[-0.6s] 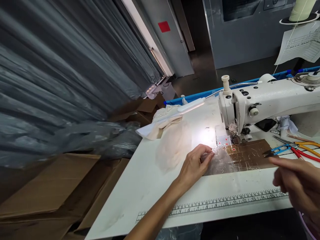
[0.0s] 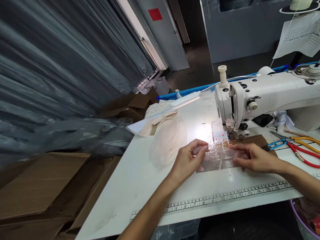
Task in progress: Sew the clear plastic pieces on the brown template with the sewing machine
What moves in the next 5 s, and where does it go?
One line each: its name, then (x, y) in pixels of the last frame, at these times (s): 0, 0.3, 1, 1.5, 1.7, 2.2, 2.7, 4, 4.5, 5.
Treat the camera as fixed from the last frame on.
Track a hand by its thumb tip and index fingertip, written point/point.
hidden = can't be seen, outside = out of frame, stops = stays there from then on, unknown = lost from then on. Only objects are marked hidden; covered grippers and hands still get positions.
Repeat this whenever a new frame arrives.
clear plastic piece: (219, 157) (221, 154) (227, 153) (226, 155) (226, 154) (226, 158) (222, 155) (230, 153) stops
left hand: (210, 147)/(208, 148) (206, 141)/(210, 138) (227, 164)/(230, 154) (223, 150)/(226, 147) (222, 147)/(224, 147) (224, 150)/(224, 152) (222, 139)/(220, 141) (226, 152)/(226, 153) stops
right hand: (230, 161)/(223, 151) (238, 141)/(234, 141) (233, 151)/(227, 148) (238, 143)/(231, 143) (238, 144)/(231, 143) (226, 153)/(225, 151) (227, 151)/(229, 158) (241, 149)/(231, 150) (239, 155)/(228, 151) (235, 148)/(227, 142)

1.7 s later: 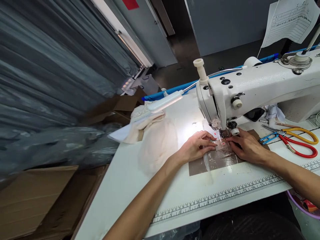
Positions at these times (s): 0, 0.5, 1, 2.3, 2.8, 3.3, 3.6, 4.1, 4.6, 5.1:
left hand: (215, 146)/(217, 146) (215, 150)/(216, 152) (213, 138)/(212, 141) (218, 151)/(218, 153) (218, 153)/(219, 154) (218, 153)/(220, 154) (219, 153)/(219, 155) (218, 154)/(220, 155) (218, 158)/(214, 145) (217, 155)/(214, 146)
right hand: (230, 142)/(224, 141) (218, 153)/(217, 150) (219, 151)/(222, 157) (233, 147)/(224, 149) (231, 153)/(220, 150) (228, 146)/(219, 141) (228, 145)/(219, 140) (231, 152)/(220, 152) stops

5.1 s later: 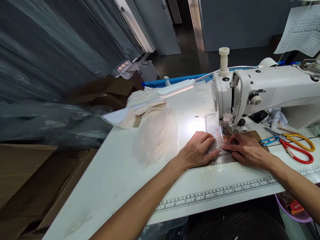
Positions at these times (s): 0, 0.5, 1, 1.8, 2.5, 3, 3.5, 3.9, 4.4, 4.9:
clear plastic piece: (219, 147) (220, 146) (220, 146) (220, 146) (220, 141) (220, 141) (220, 141) (221, 140) (223, 143) (223, 143)
left hand: (219, 151)/(217, 141) (222, 155)/(219, 137) (221, 157)/(218, 138) (220, 143)/(218, 135) (221, 141)/(223, 132) (221, 142)/(223, 132) (220, 142)/(224, 131) (218, 148)/(221, 148) (220, 147)/(222, 149) (221, 153)/(223, 150)

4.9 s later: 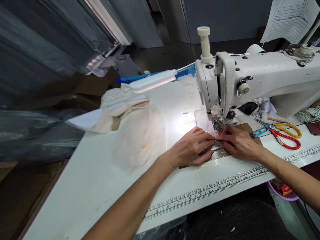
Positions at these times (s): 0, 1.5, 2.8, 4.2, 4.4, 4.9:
clear plastic piece: (215, 139) (211, 134) (203, 121) (199, 130) (203, 129) (203, 129)
left hand: (213, 148)/(215, 146) (211, 147)/(215, 136) (212, 142)/(211, 126) (203, 123)/(201, 128) (201, 127)/(201, 125) (196, 128)/(198, 123)
right hand: (222, 141)/(214, 138) (221, 139)/(215, 133) (225, 128)/(226, 128) (227, 135)/(219, 133) (226, 136)/(219, 135) (227, 137)/(219, 136)

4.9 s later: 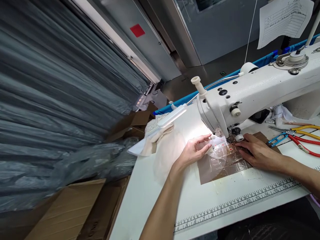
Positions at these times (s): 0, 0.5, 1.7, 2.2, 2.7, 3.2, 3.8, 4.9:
clear plastic piece: (217, 144) (215, 143) (210, 155) (208, 162) (211, 161) (219, 162) (222, 159) (215, 149)
blue thread snips: (277, 139) (277, 139) (244, 150) (230, 146) hidden hidden (261, 140) (251, 143)
left hand: (210, 144)/(212, 138) (207, 138)/(209, 136) (214, 159)/(216, 161) (220, 168)/(223, 167) (230, 182)/(232, 178) (210, 152)/(219, 147) (225, 159)/(218, 147) (216, 147)/(212, 146)
right hand: (240, 149)/(233, 149) (240, 150)/(233, 150) (237, 149)/(243, 153) (225, 144)/(232, 150) (223, 156)/(233, 162) (255, 140)/(261, 140) (244, 186)/(241, 186) (254, 139)/(252, 139)

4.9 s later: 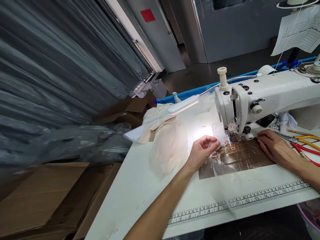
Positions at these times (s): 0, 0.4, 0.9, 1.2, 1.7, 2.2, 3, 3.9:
clear plastic piece: (219, 145) (220, 146) (222, 149) (220, 145) (216, 153) (222, 154) (218, 156) (215, 151)
blue thread snips: (257, 144) (254, 144) (243, 149) (253, 145) (255, 159) (257, 176) hidden (274, 141)
left hand: (221, 143)/(216, 142) (225, 147)/(219, 136) (232, 162)/(227, 140) (216, 151)/(219, 144) (230, 196)/(232, 188) (215, 173)/(218, 164) (242, 193)/(243, 180) (224, 184)/(229, 174)
right hand: (259, 141)/(256, 141) (257, 145)/(252, 148) (236, 150)/(230, 150) (247, 144)/(245, 148) (233, 164)/(222, 158) (256, 177)/(240, 172) (235, 156)/(247, 162) (245, 157)/(235, 151)

